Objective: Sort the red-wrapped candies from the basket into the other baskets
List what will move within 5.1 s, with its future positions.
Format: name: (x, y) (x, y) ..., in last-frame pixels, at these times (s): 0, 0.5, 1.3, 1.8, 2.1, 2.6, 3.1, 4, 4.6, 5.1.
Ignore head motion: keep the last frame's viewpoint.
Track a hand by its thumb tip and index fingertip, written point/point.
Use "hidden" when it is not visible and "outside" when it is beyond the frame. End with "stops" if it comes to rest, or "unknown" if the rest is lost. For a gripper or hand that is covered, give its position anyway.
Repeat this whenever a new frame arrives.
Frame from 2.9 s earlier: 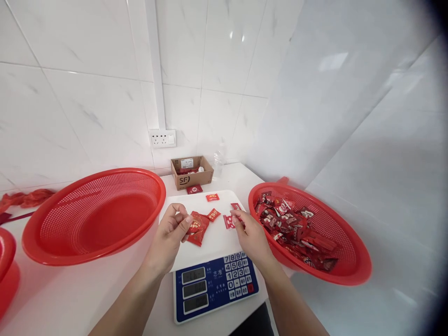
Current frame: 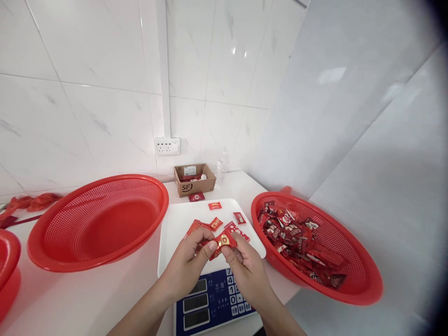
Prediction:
red oblong candy with gold emblem: (221, 243) (216, 249) (213, 249) (218, 246) (220, 253) (221, 255) (217, 252) (207, 256) (222, 239) (219, 244)
left hand: (217, 240)/(217, 250) (219, 246)/(212, 258) (220, 250)/(210, 250) (219, 251)/(220, 244) (220, 258)/(220, 249) (214, 252)/(218, 255) (226, 259)/(221, 251) (229, 262)/(215, 276) (203, 228)/(200, 220) (190, 222)/(189, 212)
right hand: (223, 244)/(219, 251) (219, 251)/(213, 260) (225, 249)/(213, 252) (229, 249)/(219, 248) (224, 256)/(222, 250) (226, 258)/(219, 255) (229, 253)/(224, 261) (222, 253)/(224, 271) (231, 232)/(230, 237) (207, 228)/(206, 215)

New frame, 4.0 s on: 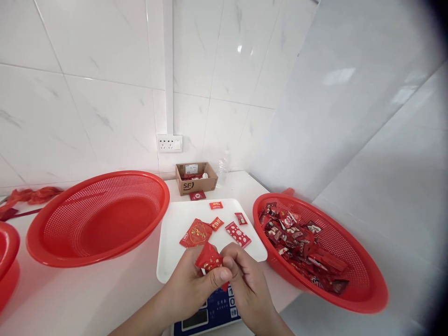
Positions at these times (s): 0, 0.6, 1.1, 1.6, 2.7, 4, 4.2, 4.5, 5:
red oblong candy with gold emblem: (210, 259) (224, 241) (221, 245) (218, 249) (218, 249) (213, 243) (214, 243) hidden hidden
large red packet with gold lettering: (197, 233) (197, 233) (197, 233) (197, 233) (200, 235) (197, 241) (197, 242) (213, 249) (210, 252)
red candy with white dots: (238, 234) (238, 234) (238, 234) (238, 234) (238, 234) (222, 244) (223, 243) (231, 242) (231, 242)
small red candy with gold lettering: (216, 224) (216, 224) (207, 226) stops
small orange-red candy: (216, 205) (216, 205) (216, 205) (212, 215) (214, 218) stops
small dark red candy: (241, 218) (241, 218) hidden hidden (224, 221) (231, 222) stops
left hand: (231, 265)/(216, 279) (204, 228)/(201, 220) (191, 222)/(190, 212) (188, 220)/(188, 213) (202, 246)/(204, 248) (200, 245)/(201, 226) (198, 236)/(200, 219) (214, 244)/(211, 228) (214, 247)/(205, 250)
right hand: (224, 255)/(225, 274) (232, 233)/(231, 238) (208, 227)/(207, 214) (211, 214)/(209, 210) (225, 223)/(218, 213) (218, 249)/(212, 229) (219, 250)/(215, 232) (215, 254)/(208, 244) (218, 257)/(215, 264)

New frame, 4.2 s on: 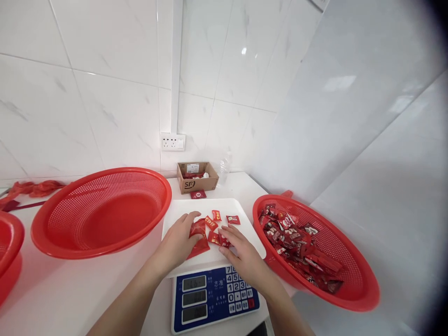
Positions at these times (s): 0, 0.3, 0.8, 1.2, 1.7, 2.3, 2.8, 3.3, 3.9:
large red packet with gold lettering: (199, 238) (215, 244) (213, 247) (221, 242) (222, 240) (212, 244) (219, 258) (218, 272) (218, 249)
red candy with white dots: (225, 240) (235, 238) (235, 238) (235, 238) (235, 238) (235, 238) (235, 238) (235, 238) hidden
left hand: (200, 233)/(202, 216) (217, 240)/(213, 224) (218, 242)/(209, 245) (221, 248)/(221, 234) (226, 258)/(234, 267) (221, 243)/(229, 241) (228, 254)/(227, 260) (206, 249)/(204, 276) (211, 243)/(223, 243)
right hand: (220, 247)/(216, 230) (217, 250)/(210, 241) (221, 252)/(217, 259) (232, 246)/(225, 255) (236, 251)/(216, 253) (222, 253)/(208, 256) (233, 240)/(233, 255) (239, 246)/(236, 270) (222, 259)/(208, 245)

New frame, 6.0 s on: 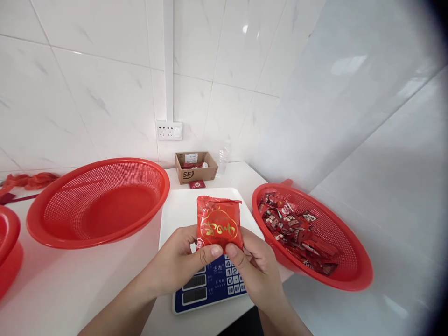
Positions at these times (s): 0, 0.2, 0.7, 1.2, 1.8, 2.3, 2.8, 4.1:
large red packet with gold lettering: (218, 224) (218, 225) (217, 223) (216, 223) (216, 226) (230, 219) (205, 238) (209, 242)
left hand: (223, 244)/(234, 236) (222, 245)/(234, 238) (222, 243)/(230, 237) (224, 244)/(229, 238) (220, 244)/(225, 243) (224, 242)/(219, 208) (204, 231)/(222, 218) (204, 217)/(215, 236)
right hand: (225, 245)/(212, 244) (224, 245)/(214, 249) (224, 242)/(216, 242) (225, 243)/(217, 244) (221, 248)/(213, 245) (234, 236)/(233, 233) (230, 244)/(228, 232) (221, 250)/(207, 262)

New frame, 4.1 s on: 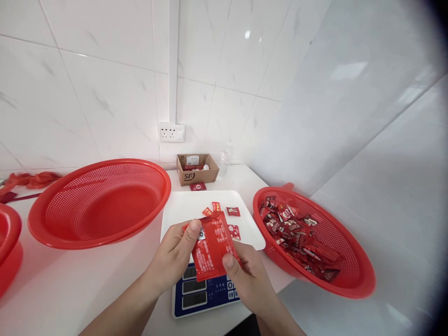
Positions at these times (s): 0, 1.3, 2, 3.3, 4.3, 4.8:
large red packet with gold lettering: (211, 245) (228, 250) (229, 252) (227, 251) (226, 245) (228, 241)
left hand: (206, 220)/(217, 239) (229, 252)/(226, 270) (232, 259)/(224, 271) (232, 270)/(249, 263) (231, 268)/(250, 253) (232, 256)/(246, 252)
right hand: (223, 253)/(208, 266) (231, 248)/(209, 248) (241, 247)/(224, 227) (243, 267)/(214, 235) (243, 253)/(217, 234) (243, 251)/(217, 245)

